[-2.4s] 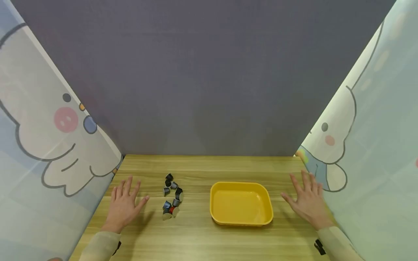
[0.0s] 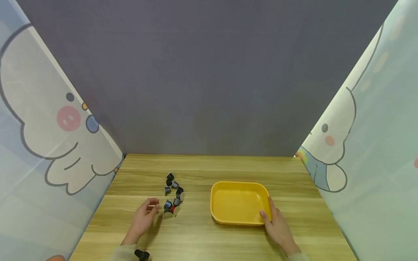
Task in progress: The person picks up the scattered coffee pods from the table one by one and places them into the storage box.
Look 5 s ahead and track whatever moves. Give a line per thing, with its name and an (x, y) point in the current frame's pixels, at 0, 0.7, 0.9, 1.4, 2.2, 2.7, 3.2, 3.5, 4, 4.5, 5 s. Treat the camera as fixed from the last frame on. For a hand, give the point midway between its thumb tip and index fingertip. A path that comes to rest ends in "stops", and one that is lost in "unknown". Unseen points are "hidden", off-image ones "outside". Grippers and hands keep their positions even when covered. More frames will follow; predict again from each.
dark gray coffee pod: (167, 212) (167, 212) (167, 212) (167, 210) (167, 212) (168, 211) (168, 212) (166, 212) (165, 209) (169, 204) (172, 200)
left hand: (155, 207) (162, 212) (162, 212) (164, 212) (166, 217) (167, 217) (166, 217) (165, 217) (163, 214) (167, 208) (170, 204)

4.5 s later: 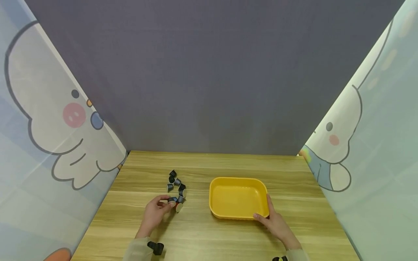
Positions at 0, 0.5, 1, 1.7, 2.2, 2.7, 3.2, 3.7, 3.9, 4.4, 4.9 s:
dark gray coffee pod: (171, 200) (175, 196) (180, 192) (192, 188) (200, 185) (209, 180) (223, 183) (236, 180) (241, 181) (247, 184) (248, 187)
left hand: (169, 205) (173, 200) (178, 196) (191, 192) (200, 187) (211, 185) (227, 186) (240, 185) (245, 185) (252, 188) (252, 192)

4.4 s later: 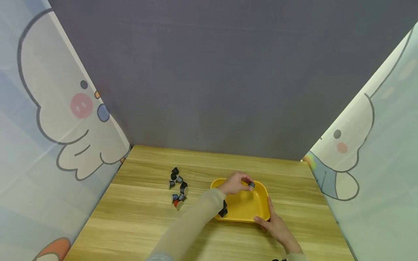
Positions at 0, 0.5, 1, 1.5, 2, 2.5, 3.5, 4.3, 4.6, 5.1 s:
dark gray coffee pod: (251, 185) (253, 188) (253, 192) stops
left hand: (255, 190) (254, 194) (254, 195) (253, 192) (252, 185) (243, 178) (218, 177) (184, 189) (179, 197) (176, 208)

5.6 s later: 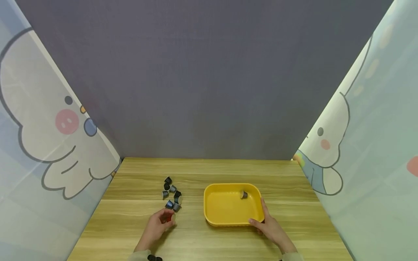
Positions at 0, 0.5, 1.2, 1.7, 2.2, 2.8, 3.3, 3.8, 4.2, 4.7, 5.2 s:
red coffee pod: (170, 218) (170, 218) (171, 216) (172, 212) (173, 209) (176, 203) (183, 198) (192, 192) (199, 189) (208, 188) (220, 187)
left hand: (172, 223) (172, 225) (171, 221) (172, 217) (173, 213) (177, 207) (184, 201) (195, 196) (201, 192) (211, 191) (224, 192)

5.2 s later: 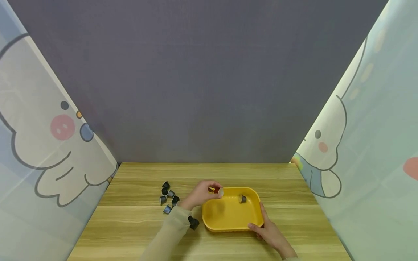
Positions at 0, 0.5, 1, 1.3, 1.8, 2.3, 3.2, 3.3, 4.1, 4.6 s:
red coffee pod: (218, 191) (227, 196) (231, 199) (232, 197) (232, 194) (234, 197) stops
left hand: (223, 197) (232, 203) (236, 205) (237, 203) (238, 200) (239, 203) (239, 202) (239, 202) (239, 200) (238, 197)

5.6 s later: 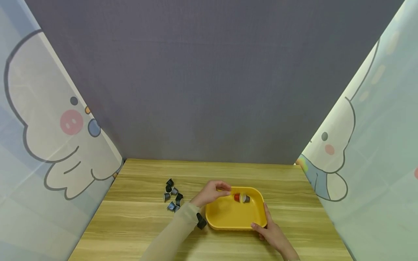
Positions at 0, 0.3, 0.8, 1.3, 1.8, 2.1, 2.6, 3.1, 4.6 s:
left hand: (231, 195) (228, 197) (219, 197) (198, 193) (174, 201) (168, 205) (168, 207) (168, 210) (172, 211)

